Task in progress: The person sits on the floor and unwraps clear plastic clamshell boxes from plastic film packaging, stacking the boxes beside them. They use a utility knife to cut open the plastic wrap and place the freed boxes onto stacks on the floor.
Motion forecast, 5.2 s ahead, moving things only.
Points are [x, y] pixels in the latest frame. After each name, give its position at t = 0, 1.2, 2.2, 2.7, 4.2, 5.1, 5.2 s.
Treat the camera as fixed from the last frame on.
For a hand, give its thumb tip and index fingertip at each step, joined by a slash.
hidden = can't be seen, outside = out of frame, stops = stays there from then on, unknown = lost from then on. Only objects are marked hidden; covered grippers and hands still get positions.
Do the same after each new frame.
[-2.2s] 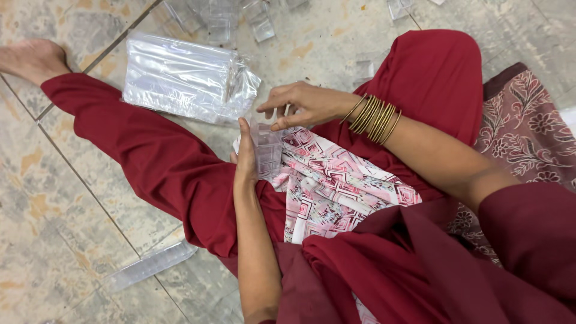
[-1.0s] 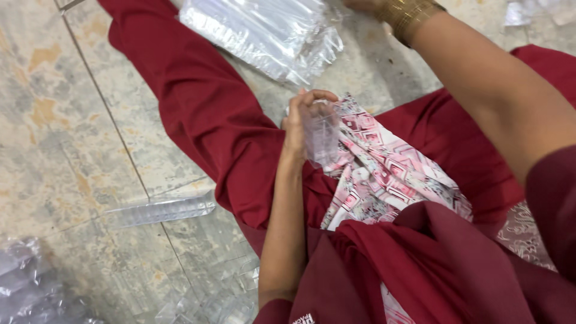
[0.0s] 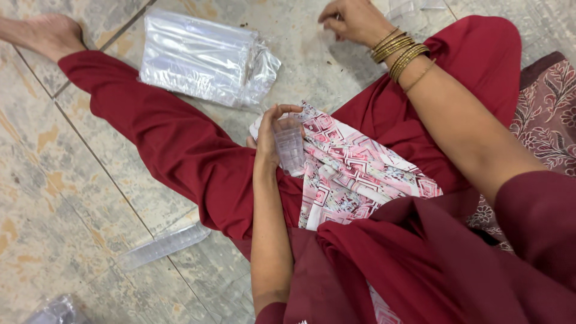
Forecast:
small clear plastic box: hidden [297, 69] [279, 103] [277, 103] hidden hidden hidden
small clear plastic box: hidden hidden hidden hidden hidden [283, 86] [285, 108]
left hand: [273, 104]/[300, 111] [271, 100]/[305, 110] [250, 102]/[282, 100] [251, 100]/[283, 98] [249, 102]/[301, 116] [248, 99]/[291, 104] [253, 101]/[291, 107]
right hand: [326, 21]/[321, 19] [321, 56]/[323, 23] [285, 88]/[271, 79] [293, 103]/[271, 74] unknown

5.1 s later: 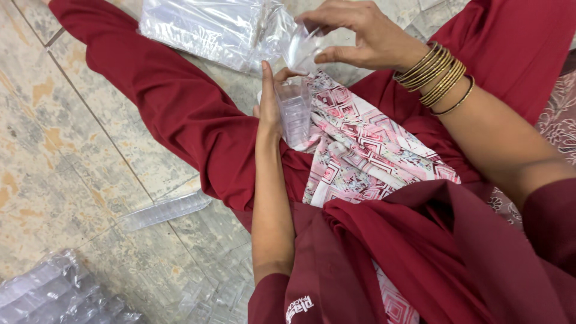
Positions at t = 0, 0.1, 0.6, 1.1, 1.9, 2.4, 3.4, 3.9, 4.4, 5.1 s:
long stack of clear plastic boxes: [295, 113] [298, 114] [297, 116] [296, 114] [301, 111] [299, 109] [295, 106] [300, 100] [293, 105] [292, 107]
small clear plastic box: [303, 50] [303, 76] hidden hidden hidden hidden hidden hidden hidden hidden
small clear plastic box: hidden hidden hidden outside [305, 47] [302, 84] hidden hidden hidden hidden
small clear plastic box: hidden hidden hidden hidden hidden hidden [304, 62] [313, 69] hidden hidden
small clear plastic box: hidden hidden hidden hidden hidden hidden hidden hidden outside [297, 64]
left hand: [261, 63]/[306, 73] [266, 66]/[306, 76] [268, 70]/[303, 79] [268, 71]/[306, 90] [278, 66]/[308, 73] [273, 69]/[298, 69] [275, 72]/[296, 75] [275, 78]/[286, 73] [272, 77]/[287, 74] [275, 71]/[297, 68]
right hand: [314, 71]/[294, 30] [324, 83]/[301, 50] [313, 100]/[295, 69] outside [336, 48]/[314, 20] [341, 55]/[339, 16] [319, 86]/[303, 43] [316, 111]/[304, 56] outside [314, 66]/[296, 33]

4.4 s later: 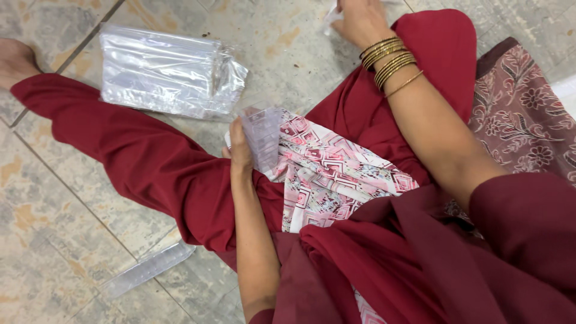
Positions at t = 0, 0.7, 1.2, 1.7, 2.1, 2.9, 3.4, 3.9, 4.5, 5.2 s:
long stack of clear plastic boxes: [263, 140] [260, 143] [261, 141] [261, 137] [269, 135] [274, 113] [277, 90] [279, 94] [258, 99] [259, 104]
small clear plastic box: [333, 18] [253, 106] hidden hidden hidden hidden hidden hidden hidden hidden
small clear plastic box: hidden hidden hidden outside [300, 2] [279, 67] hidden hidden hidden hidden
left hand: [238, 119]/[252, 113] [237, 114]/[258, 107] [240, 117]/[256, 110] [240, 118]/[255, 109] [243, 116]/[254, 107] [249, 112]/[260, 116] [264, 140]/[237, 121] [269, 133]/[223, 114] [188, 139]/[194, 128] [189, 144]/[197, 124]
right hand: [323, 24]/[330, 12] [269, 105]/[248, 81] [283, 109]/[255, 86] outside [312, 17]/outside [294, 75]/[274, 55] [322, 25]/[316, 31] [334, 30]/[331, 39] [320, 59]/[314, 58] [326, 53]/[315, 54]

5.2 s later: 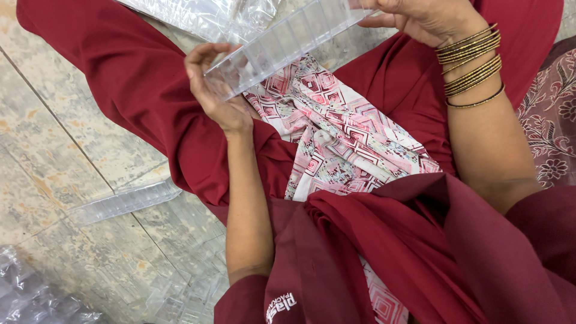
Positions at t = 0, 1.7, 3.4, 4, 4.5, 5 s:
long stack of clear plastic boxes: [288, 43] [237, 133] [142, 213] stops
small clear plastic box: hidden hidden hidden hidden outside [287, 29]
left hand: [198, 70]/[211, 49] [281, 158]/[230, 132] [177, 142]/[133, 144] [262, 83]/[234, 51] [297, 34]/outside [294, 59]/[263, 18]
right hand: outside [296, 106]/[228, 9] unknown

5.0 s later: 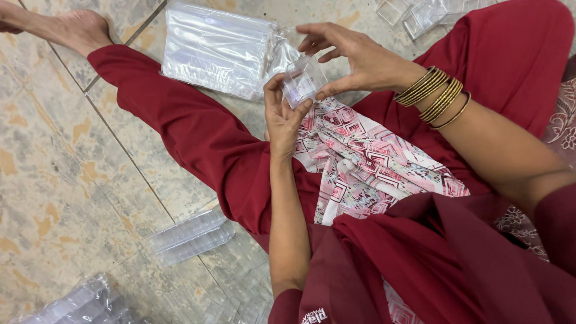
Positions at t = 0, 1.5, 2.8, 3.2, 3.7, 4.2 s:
small clear plastic box: [304, 81] [310, 70] [299, 100] [303, 86] stops
left hand: [314, 102]/[285, 75] [228, 105]/[289, 106] [270, 91]/[278, 93] [309, 101]/[283, 75] [305, 102]/[283, 77] [304, 105]/[282, 77]
right hand: [324, 95]/[302, 32] [315, 55]/[320, 53] [302, 115]/[283, 73] [308, 100]/[293, 66] [312, 100]/[290, 70] [313, 101]/[290, 71]

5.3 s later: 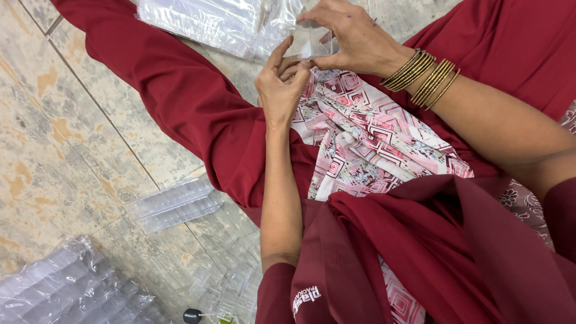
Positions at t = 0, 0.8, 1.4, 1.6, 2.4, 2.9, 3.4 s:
left hand: [306, 63]/[289, 38] [301, 59]/[293, 41] [299, 52]/[295, 52] [295, 53]/[298, 47] [294, 57]/[298, 64] [295, 57]/[300, 62] [294, 55]/[297, 66]
right hand: [314, 61]/[301, 19] [315, 61]/[306, 22] [318, 64]/[308, 33] [318, 63]/[306, 34] [314, 64]/[298, 23] stops

